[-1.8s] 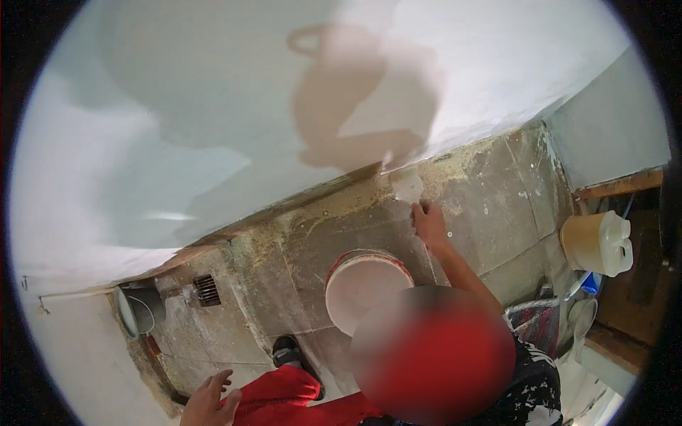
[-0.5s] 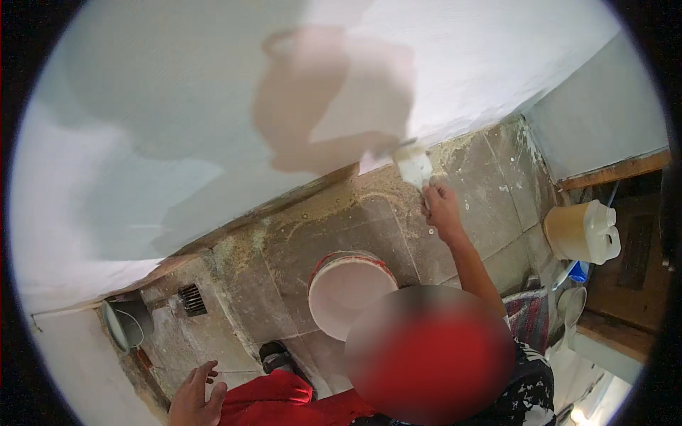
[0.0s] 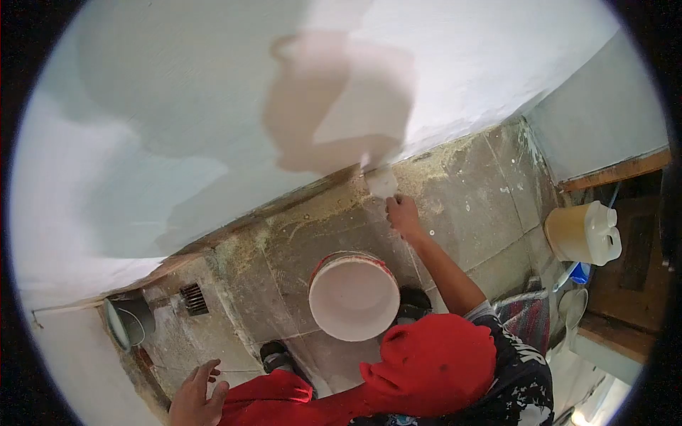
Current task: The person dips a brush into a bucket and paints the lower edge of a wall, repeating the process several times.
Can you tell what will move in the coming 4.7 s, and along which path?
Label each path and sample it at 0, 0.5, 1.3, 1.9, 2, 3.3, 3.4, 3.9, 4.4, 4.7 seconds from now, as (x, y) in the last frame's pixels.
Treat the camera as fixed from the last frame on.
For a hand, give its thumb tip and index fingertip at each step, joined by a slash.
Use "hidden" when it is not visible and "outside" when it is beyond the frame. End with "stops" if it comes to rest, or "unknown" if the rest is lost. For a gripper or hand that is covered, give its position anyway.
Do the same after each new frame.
wide white paintbrush: (383, 185) (387, 189) (381, 170) (390, 265) (367, 292) (352, 284) (351, 283) (361, 276) (352, 300) (382, 302)
left hand: (224, 384)/(216, 362) (222, 385)/(214, 361) (218, 384)/(210, 360) (199, 381)/(196, 357) (204, 389)/(202, 362) (217, 389)/(214, 362) (219, 388)/(216, 361) (217, 387)/(212, 360) stops
right hand: (387, 195)/(387, 206) (394, 201)/(393, 210) (393, 190)/(391, 199) (415, 289)/(416, 298) (389, 318)/(396, 324) (371, 293)/(371, 287) (374, 296)/(371, 289) (372, 281)/(372, 278) (370, 302)/(387, 297) (402, 323)/(410, 311)

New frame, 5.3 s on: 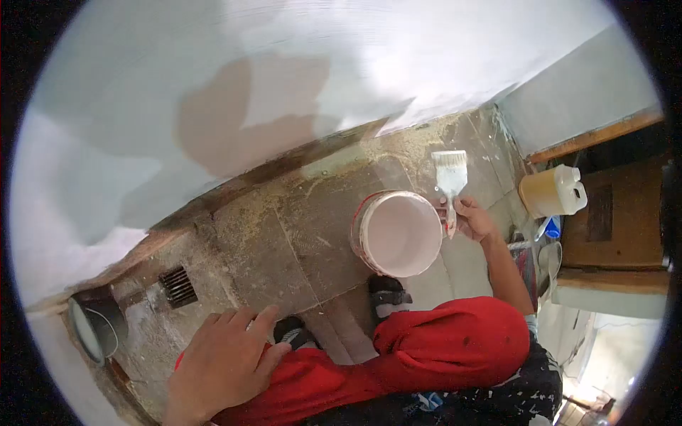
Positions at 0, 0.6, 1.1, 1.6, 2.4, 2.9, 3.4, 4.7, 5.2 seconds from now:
wide white paintbrush: (451, 181) (383, 197) (411, 175) (382, 159) (386, 156) (383, 153) (384, 152) (394, 134) (387, 145)
white and red paint bucket: (399, 233) (334, 265) stops
left hand: (282, 345)/(266, 312) (281, 355)/(267, 322) (277, 344)/(266, 307) (278, 304)/(257, 276) (263, 286)/(248, 264) (265, 287)/(249, 265) (266, 288)/(249, 267) (263, 288)/(245, 266) (264, 295)/(246, 271)
right hand: (454, 198)/(442, 202) (393, 214)/(379, 219) (419, 185)/(413, 192) (390, 166)/(392, 169) (395, 166)/(396, 169) (393, 160)/(395, 165) (393, 161)/(394, 164) (402, 145)/(404, 150) (396, 153)/(399, 157)

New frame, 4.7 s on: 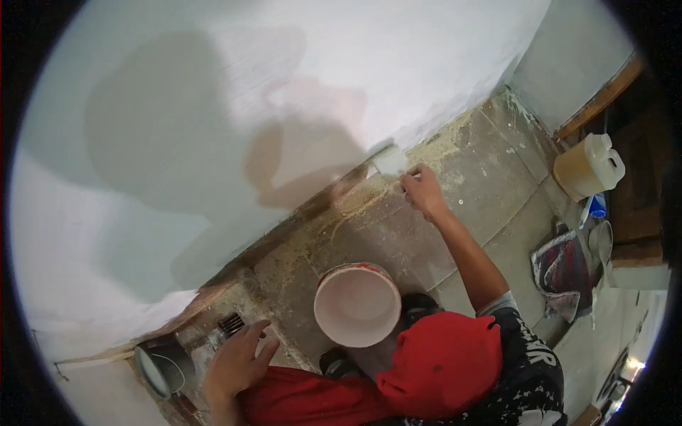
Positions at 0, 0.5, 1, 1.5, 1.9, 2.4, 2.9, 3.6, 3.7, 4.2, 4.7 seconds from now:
wide white paintbrush: (393, 164) (394, 174) (395, 165) (403, 166) (378, 194) (403, 179) (403, 151) (385, 186) (383, 183) (390, 172) (391, 180)
right hand: (404, 174)/(409, 177) (405, 180)/(410, 182) (403, 175)/(408, 177) (410, 177)/(415, 179) (389, 202)/(394, 202) (411, 184)/(415, 186) (415, 164)/(421, 166) (390, 193)/(395, 194) (390, 193)/(393, 192) (403, 188)/(407, 185) (396, 190)/(401, 189)

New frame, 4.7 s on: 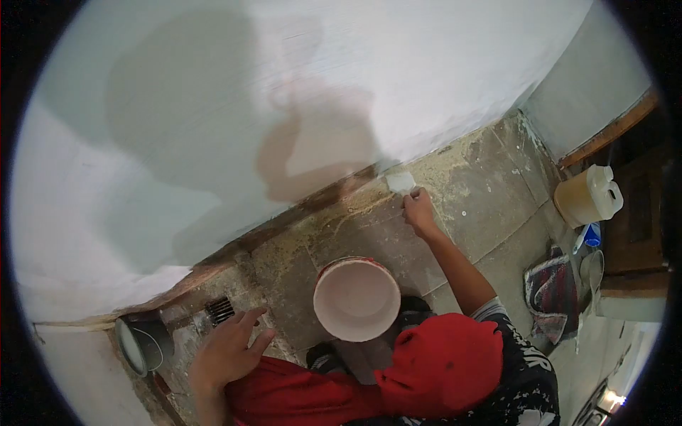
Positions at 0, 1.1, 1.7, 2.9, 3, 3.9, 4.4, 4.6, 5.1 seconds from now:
wide white paintbrush: (402, 183) (403, 184) (391, 195) (397, 168) (401, 172) (354, 296) (356, 294) (355, 295) (356, 300)
right hand: (405, 193)/(409, 193) (406, 193)/(410, 194) (397, 204)/(400, 204) (410, 179)/(412, 180) (420, 181)/(424, 181) (374, 308)/(359, 294) (376, 306)/(357, 290) (375, 306)/(358, 291) (372, 298)/(384, 296)

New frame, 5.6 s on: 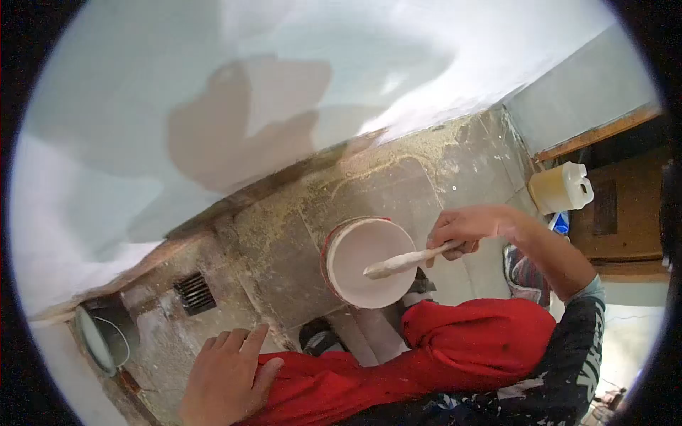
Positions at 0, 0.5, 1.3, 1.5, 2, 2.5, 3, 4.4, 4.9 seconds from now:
wide white paintbrush: (407, 261) (407, 169) (384, 165) (383, 164) (386, 165) (385, 159) (383, 163) (390, 150) (396, 144)
left hand: (279, 366)/(262, 327) (291, 345)/(274, 314) (287, 309)/(268, 289) (285, 310)/(267, 291) (293, 312)/(272, 292) (290, 314)/(269, 292) stops
right hand: (432, 245)/(440, 264) (418, 181)/(414, 188) (392, 174)/(390, 182) (391, 173)/(389, 182) (395, 175)/(393, 183) (394, 170)/(392, 179) (393, 170)/(392, 179) (398, 167)/(396, 176) (404, 162)/(403, 171)

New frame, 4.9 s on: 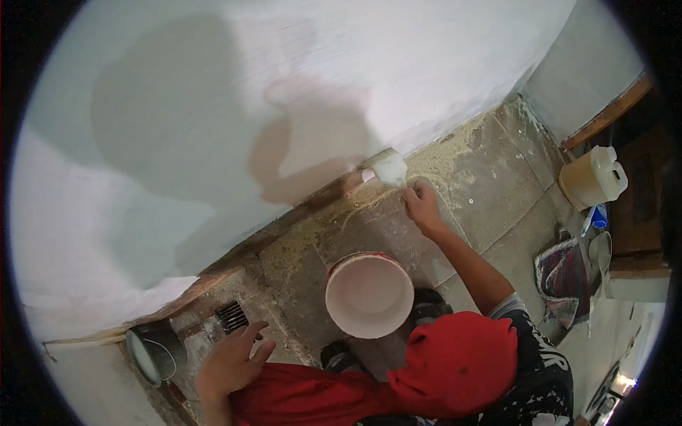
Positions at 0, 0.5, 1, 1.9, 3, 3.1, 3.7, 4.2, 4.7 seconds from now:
wide white paintbrush: (392, 170) (404, 171) (403, 176) (384, 184) (403, 161) (402, 165) (399, 173) (380, 183) (384, 184)
right hand: (403, 187)/(405, 196) (410, 186)/(411, 192) (403, 193)/(407, 197) (392, 197)/(394, 202) (416, 174)/(417, 183) (419, 181)/(418, 189) (411, 191)/(410, 199) (389, 197)/(388, 204) (397, 192)/(396, 200)

